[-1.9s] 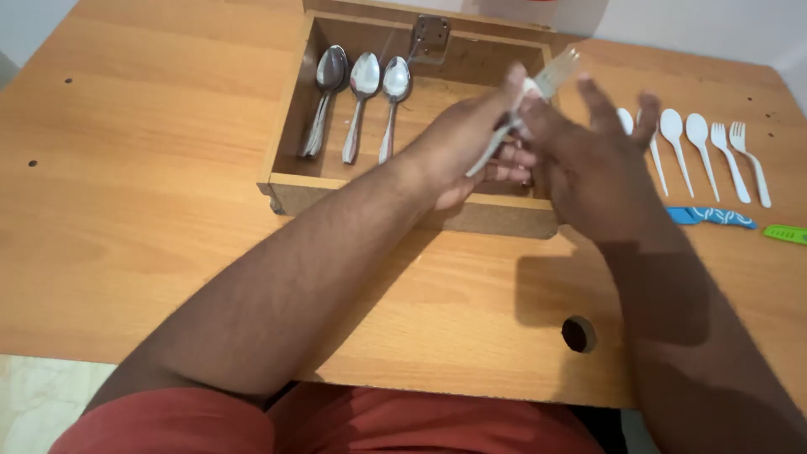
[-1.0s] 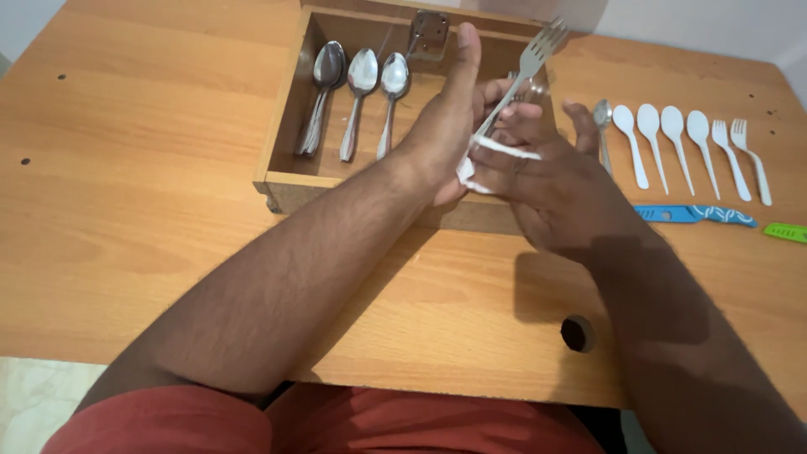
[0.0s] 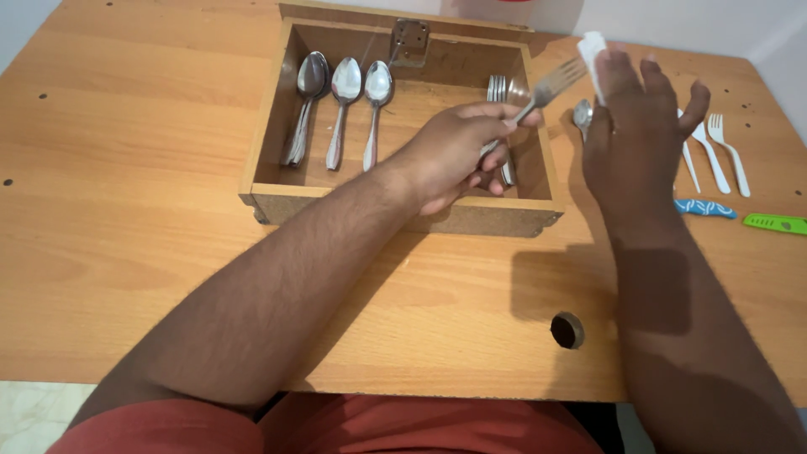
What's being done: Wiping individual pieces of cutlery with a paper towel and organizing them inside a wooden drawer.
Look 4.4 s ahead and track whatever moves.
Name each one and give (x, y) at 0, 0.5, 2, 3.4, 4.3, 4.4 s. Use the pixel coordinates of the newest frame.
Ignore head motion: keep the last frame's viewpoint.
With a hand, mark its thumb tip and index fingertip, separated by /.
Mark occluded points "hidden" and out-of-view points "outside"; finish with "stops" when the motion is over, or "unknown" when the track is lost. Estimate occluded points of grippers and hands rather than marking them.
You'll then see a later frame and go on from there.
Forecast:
metal fork: (530, 107) (519, 112) (518, 113) (523, 123) (519, 106) (514, 120)
white paper towel: (593, 57) (556, 66) (533, 81) (536, 80) (552, 72) (524, 93)
left hand: (505, 119)/(537, 118) (503, 118)/(535, 123) (504, 121)/(523, 106) (507, 139)/(530, 123) (499, 128)/(518, 119) (501, 131)/(519, 122)
right hand: (606, 112)/(606, 58) (572, 112)/(548, 79) (561, 125)/(539, 87) (563, 121)/(542, 81) (589, 118)/(575, 71) (558, 133)/(528, 99)

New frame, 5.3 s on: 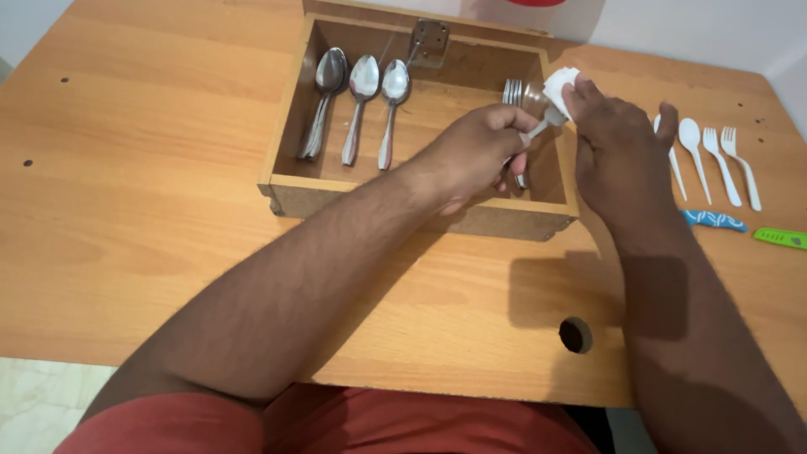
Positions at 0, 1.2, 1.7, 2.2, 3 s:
metal fork: (537, 130) (516, 106) (522, 118) (530, 120) (528, 131)
white paper towel: (561, 90) (496, 134) (520, 107) (616, 59) (631, 68)
left hand: (521, 139)/(542, 141) (482, 66)/(527, 106) (500, 130)/(525, 120) (504, 136)/(525, 126) (526, 154)/(529, 159)
right hand: (580, 135)/(564, 96) (518, 169)/(486, 141) (545, 156)/(522, 117) (623, 122)/(625, 58) (634, 117)/(642, 70)

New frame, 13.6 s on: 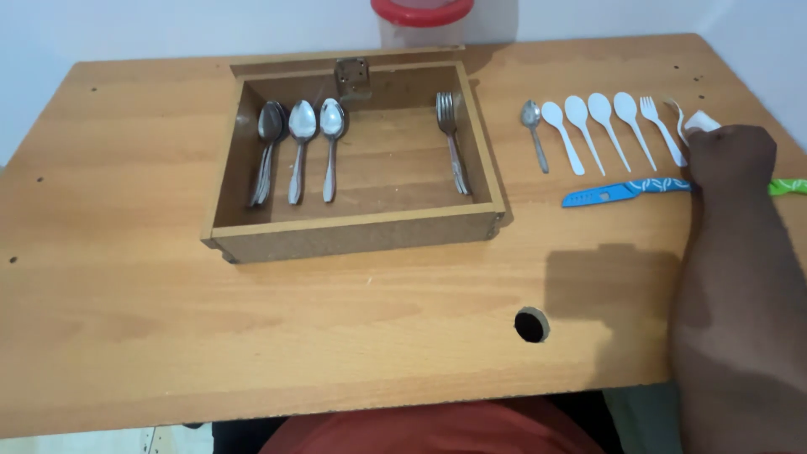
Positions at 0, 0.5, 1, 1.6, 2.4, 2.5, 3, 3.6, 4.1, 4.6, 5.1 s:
white paper towel: (701, 124) (680, 127) (683, 122) (679, 106) (677, 114) (677, 112) (689, 108) (671, 66) (387, 98) (395, 103) (434, 101)
off-white plastic fork: (681, 126) (666, 121) (664, 120) (660, 119) (664, 120) (664, 118) (674, 113) (667, 82) (401, 102) (409, 98) (379, 93)
right hand: (696, 132)/(708, 153) (663, 149)/(688, 157) (670, 141)/(689, 151) (673, 116)/(684, 133) (658, 126)/(697, 139) (667, 133)/(698, 137) (673, 120)/(706, 139) (679, 85)/(678, 88) (410, 105)/(403, 107) (413, 108)/(415, 111) (434, 119)/(434, 80)

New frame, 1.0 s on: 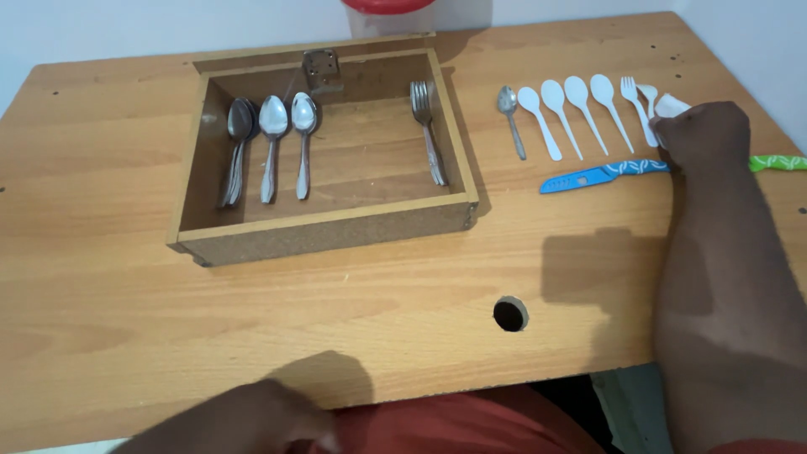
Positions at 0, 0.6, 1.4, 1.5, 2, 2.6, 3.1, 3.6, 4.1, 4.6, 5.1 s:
white paper towel: (671, 107) (666, 91) (665, 99) (665, 97) (676, 92) (658, 51) (369, 94) (378, 98) (417, 95) (467, 44) (365, 100)
off-white plastic fork: (652, 106) (648, 105) (652, 105) (652, 103) (662, 98) (654, 67) (383, 97) (392, 93) (361, 89) (371, 97) (369, 116)
left hand: outside (342, 388)/(366, 398) (375, 368)/(393, 379) (394, 377)/(399, 386) (467, 366)/(476, 367) (426, 282)/(436, 278) (358, 162)/(360, 158) (393, 149)/(383, 136) (352, 136)/(354, 124) (355, 136)/(376, 108) (356, 141)/(383, 138)
right hand: (659, 127)/(677, 135) (660, 101)/(672, 118) (646, 111)/(685, 124) (655, 119)/(686, 122) (661, 105)/(694, 123) (666, 70)/(665, 72) (393, 100)/(386, 102) (397, 103)/(399, 106) (419, 113)/(417, 74) (476, 63)/(473, 44) (394, 130)/(367, 101)

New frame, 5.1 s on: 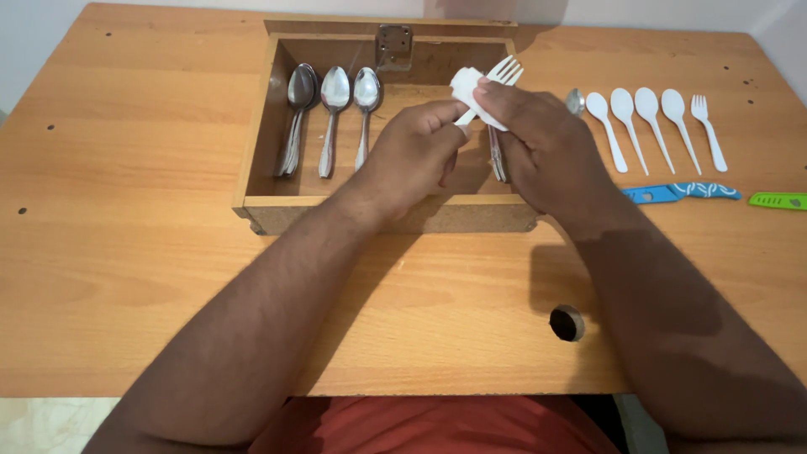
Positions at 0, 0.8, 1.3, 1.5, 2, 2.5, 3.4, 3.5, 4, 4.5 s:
white paper towel: (475, 93) (475, 79) (495, 66) (506, 54) (467, 82) (478, 78) (467, 82) (475, 77) (496, 65) (482, 67)
left hand: (458, 135)/(482, 134) (460, 133)/(485, 119) (463, 131)/(488, 120) (462, 129)/(488, 121) (459, 128)/(482, 115) (465, 135)/(488, 130) (463, 128)/(484, 113) (461, 133)/(485, 115) (468, 129)/(490, 123) (461, 126)/(479, 98)
right hand: (497, 128)/(479, 94) (495, 123)/(482, 85) (534, 117)/(508, 73) (547, 105)/(522, 55) (500, 128)/(480, 89) (504, 119)/(493, 78) (494, 125)/(485, 87) (496, 123)/(490, 83) (538, 117)/(513, 68) (494, 102)/(491, 71)

